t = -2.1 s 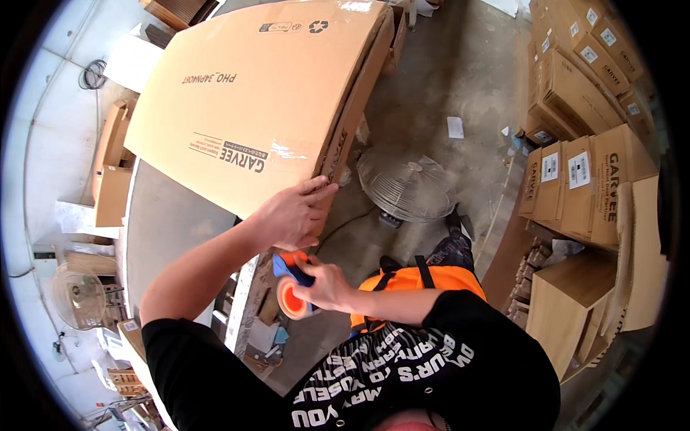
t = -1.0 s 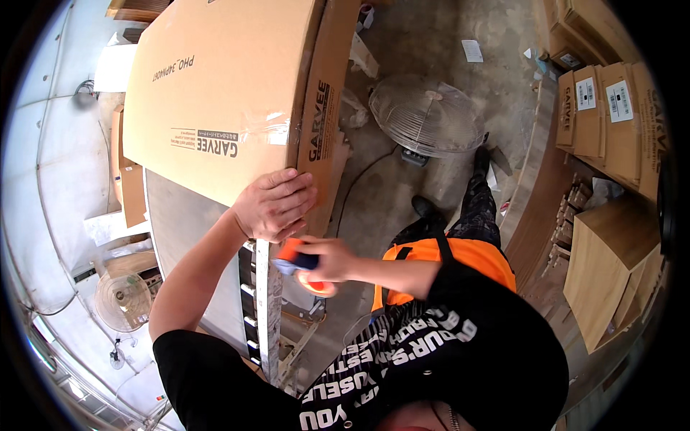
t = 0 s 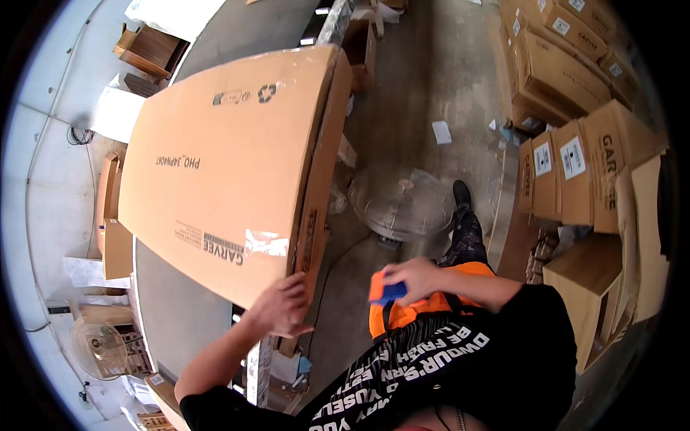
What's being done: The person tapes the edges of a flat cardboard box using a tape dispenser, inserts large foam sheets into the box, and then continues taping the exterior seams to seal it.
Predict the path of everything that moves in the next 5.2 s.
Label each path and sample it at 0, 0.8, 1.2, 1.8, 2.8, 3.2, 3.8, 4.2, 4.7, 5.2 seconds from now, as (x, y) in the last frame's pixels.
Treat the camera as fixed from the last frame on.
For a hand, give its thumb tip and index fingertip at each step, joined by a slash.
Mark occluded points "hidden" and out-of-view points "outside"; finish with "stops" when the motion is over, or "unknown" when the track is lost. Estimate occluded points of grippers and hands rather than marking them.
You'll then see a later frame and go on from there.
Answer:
flat Garvee cardboard box: (224, 170) (243, 61) (236, 79) (220, 93) (204, 173) (190, 142) (188, 170) (187, 181) (199, 179) (213, 179)
orange and blue tape dispenser: (388, 290) (366, 71) (392, 107) (352, 177) (295, 84) (187, 42) (243, 69) (233, 62) (175, 127) (181, 143)
left hand: (309, 318)/(305, 299) (339, 64)/(319, 59) (328, 80)/(326, 87) (327, 88)/(322, 89) (257, 340)/(260, 325) (395, 108)/(375, 98) (199, 344)/(206, 337) (242, 346)/(242, 345) (348, 221)/(328, 221) (183, 305)/(187, 315)
right hand: (402, 303)/(385, 283) (368, 78)/(349, 87) (387, 105)/(368, 114) (368, 166)/(352, 171) (304, 103)/(320, 74) (205, 47)/(199, 47) (261, 88)/(272, 54) (250, 67)/(251, 43) (178, 122)/(184, 125) (259, 151)/(265, 111)

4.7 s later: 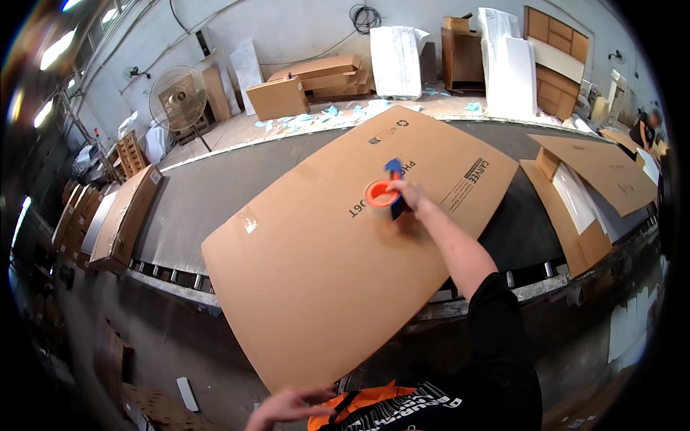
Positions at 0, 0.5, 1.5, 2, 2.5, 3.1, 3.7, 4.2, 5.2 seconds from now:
flat Garvee cardboard box: (345, 232) (350, 246) (353, 288) (357, 284) (369, 287) (333, 254) (328, 269) (334, 276) (293, 271)
orange and blue tape dispenser: (386, 194) (368, 219) (368, 219) (368, 219) (368, 219) (368, 219) (451, 324) (422, 359) (304, 397)
left hand: (326, 405)/(328, 384) (231, 225)/(225, 225) (236, 314)/(242, 317) (255, 335)/(233, 321) (360, 352)/(375, 322) (403, 363)/(422, 325) (395, 354)/(412, 317) (391, 353)/(436, 322) (234, 344)/(233, 307)
right hand: (394, 185)/(395, 188) (384, 297)/(425, 288) (434, 300)/(461, 271) (412, 344)/(407, 341) (463, 374)/(458, 368) (386, 216)/(396, 192) (454, 317)/(469, 283) (408, 381)/(417, 369) (301, 400)/(315, 387)

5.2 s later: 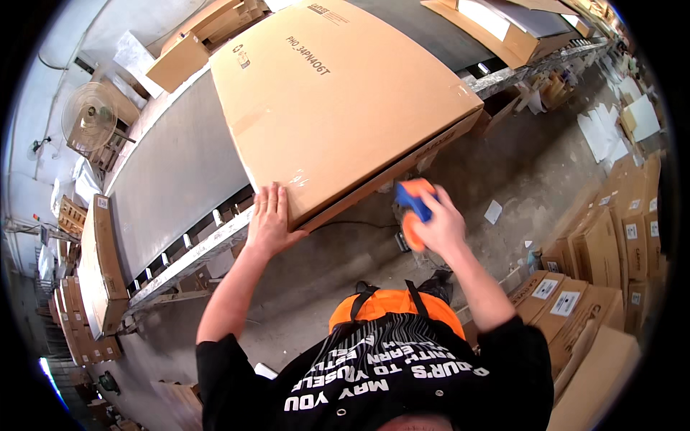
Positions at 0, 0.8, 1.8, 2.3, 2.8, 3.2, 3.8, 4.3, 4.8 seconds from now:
flat Garvee cardboard box: (329, 102) (334, 100) (461, 64) (310, 130) (186, 211) (212, 245) (253, 220) (296, 190) (405, 109)
orange and blue tape dispenser: (415, 213) (337, 251) (415, 181) (313, 232) (226, 231) (277, 261) (294, 266) (227, 264) (434, 202)
left hand: (303, 230)/(282, 184) (291, 231)/(272, 194) (449, 145)/(443, 140) (370, 185)/(373, 180) (256, 247)/(272, 251) (255, 254)/(278, 238) (250, 248)/(272, 243) (268, 254)/(289, 241) (435, 139)/(433, 115)
right hand: (415, 219)/(419, 193) (342, 256)/(341, 245) (424, 178)/(426, 160) (316, 242)/(341, 217) (222, 246)/(228, 232) (276, 269)/(292, 251) (279, 273)/(292, 253) (229, 272)/(226, 251) (436, 203)/(436, 180)

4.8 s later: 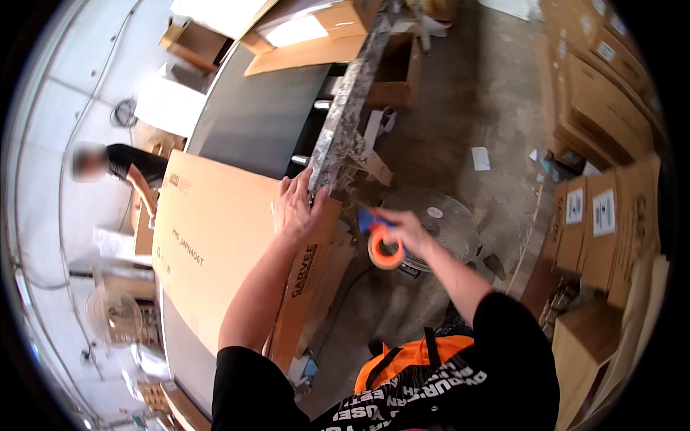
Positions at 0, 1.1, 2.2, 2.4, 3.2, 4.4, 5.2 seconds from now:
flat Garvee cardboard box: (226, 246) (223, 249) (209, 247) (210, 257) (186, 228) stops
orange and blue tape dispenser: (382, 238) (362, 264) (406, 216) (466, 64) (502, 20) outside hidden
open cardboard box with white foam sheets: (313, 30) (313, 30) (313, 30) (313, 30) (324, 2) (336, 26) (323, 31)
left hand: (327, 191)/(309, 168) (322, 227)/(310, 192) (314, 240)/(301, 231) (315, 242)/(302, 237) (391, 0)/outside (383, 23)/(356, 21) (389, 6)/(363, 4)
right hand: (384, 239)/(372, 213) (357, 295)/(347, 290) (419, 232)/(391, 225) (472, 68)/(454, 49) (503, 21)/(503, 11) outside outside

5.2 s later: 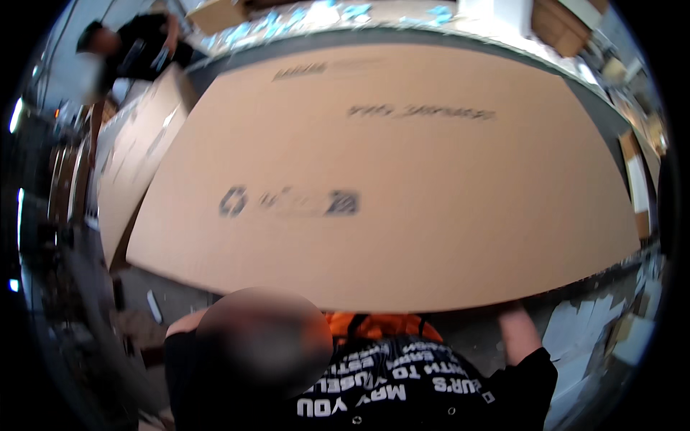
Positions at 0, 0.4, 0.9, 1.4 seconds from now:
open cardboard box with white foam sheets: (383, 172) (407, 180) (397, 173) (410, 183)
left hand: (333, 328)/(347, 287) (339, 309)/(350, 265) (240, 261)/(234, 245) (237, 240)/(231, 226)
right hand: (473, 272)/(479, 248) (464, 266)/(471, 242) (456, 258)/(458, 237) (414, 254)/(421, 226)

